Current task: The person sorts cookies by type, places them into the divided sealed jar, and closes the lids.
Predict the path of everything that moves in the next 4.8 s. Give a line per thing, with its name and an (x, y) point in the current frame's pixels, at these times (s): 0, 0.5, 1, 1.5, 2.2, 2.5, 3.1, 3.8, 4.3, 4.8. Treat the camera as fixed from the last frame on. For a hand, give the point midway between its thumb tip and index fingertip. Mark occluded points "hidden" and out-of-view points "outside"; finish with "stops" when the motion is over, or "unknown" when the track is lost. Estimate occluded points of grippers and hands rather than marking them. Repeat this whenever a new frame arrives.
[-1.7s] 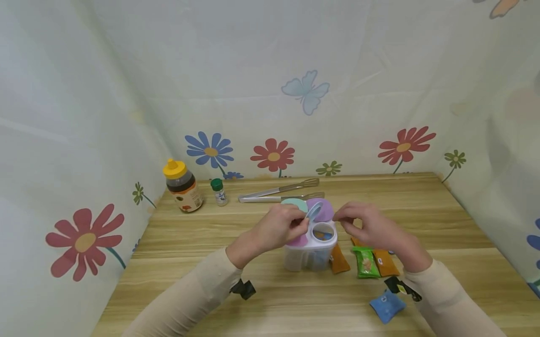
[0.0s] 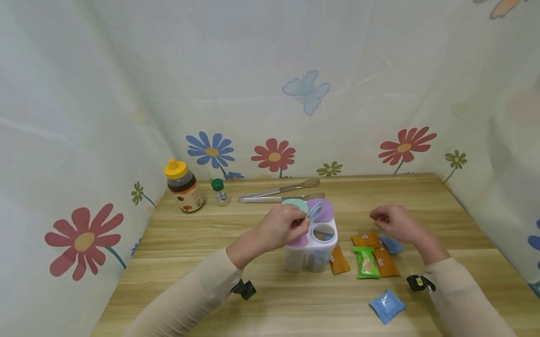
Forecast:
blue cookie packet: (391, 244) (391, 244) (391, 244) (392, 242) (391, 241) (391, 241) (386, 232) (374, 221) (365, 219) (355, 217)
right hand: (364, 218) (371, 224) (372, 230) (375, 233) (377, 233) (378, 233) (379, 225) (370, 215) (361, 213) (353, 212)

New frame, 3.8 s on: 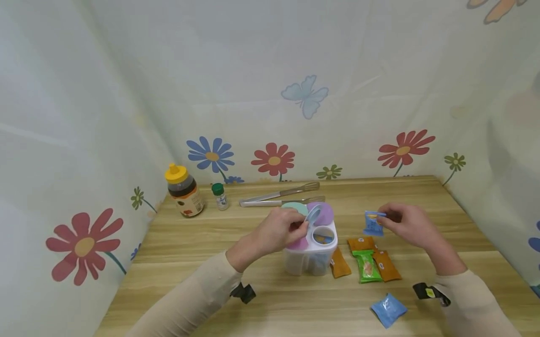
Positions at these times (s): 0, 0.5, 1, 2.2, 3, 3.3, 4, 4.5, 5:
blue cookie packet: (374, 223) (365, 221) (355, 219) (340, 219) (327, 221) (326, 222) (324, 229) (323, 232) (324, 235)
right hand: (370, 218) (361, 215) (353, 214) (339, 213) (326, 215) (325, 216) (323, 221) (323, 227) (323, 232)

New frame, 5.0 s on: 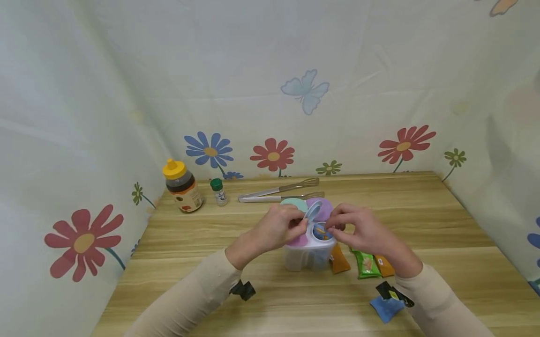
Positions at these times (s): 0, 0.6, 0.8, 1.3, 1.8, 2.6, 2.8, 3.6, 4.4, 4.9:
right hand: (321, 230) (322, 231) (323, 227) (338, 225) (353, 236) (365, 253) (367, 258) (375, 275) (375, 284) (374, 295)

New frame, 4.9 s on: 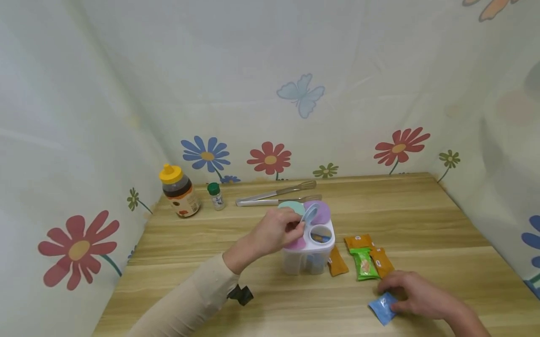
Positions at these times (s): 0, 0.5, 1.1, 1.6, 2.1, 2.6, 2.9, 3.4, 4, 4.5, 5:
blue cookie packet: (385, 307) (387, 306) (379, 292) (374, 279) (370, 266) (369, 256) (368, 244) (363, 233) (353, 222) (346, 218) (338, 217)
right hand: (372, 297) (375, 300) (371, 286) (369, 276) (367, 265) (367, 255) (367, 247) (360, 237) (352, 225) (344, 220) (337, 217)

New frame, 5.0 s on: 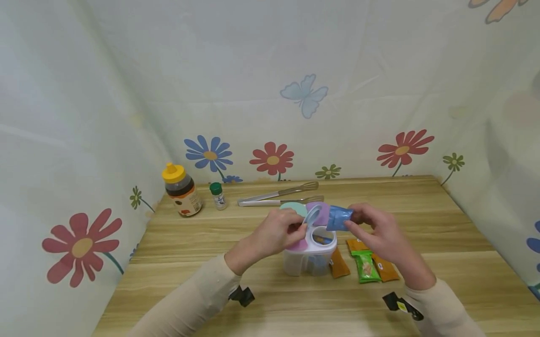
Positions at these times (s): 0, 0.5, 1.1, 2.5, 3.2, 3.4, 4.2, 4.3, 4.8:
blue cookie packet: (340, 218) (331, 219) (325, 223) (321, 236) stops
right hand: (339, 218) (331, 219) (325, 223) (323, 235) (326, 239) (325, 239) (327, 230) (327, 228) (322, 229)

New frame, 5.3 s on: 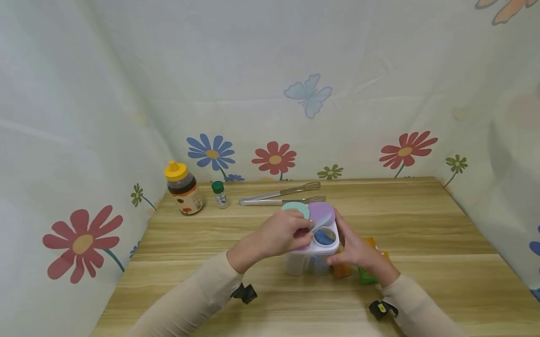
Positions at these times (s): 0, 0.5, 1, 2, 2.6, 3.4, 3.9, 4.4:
light blue flip lid of the divided jar: (321, 222) (323, 225) (325, 229) (327, 236) (327, 236) stops
left hand: (308, 231) (308, 234) (310, 236) (312, 241) (318, 241) (328, 243) stops

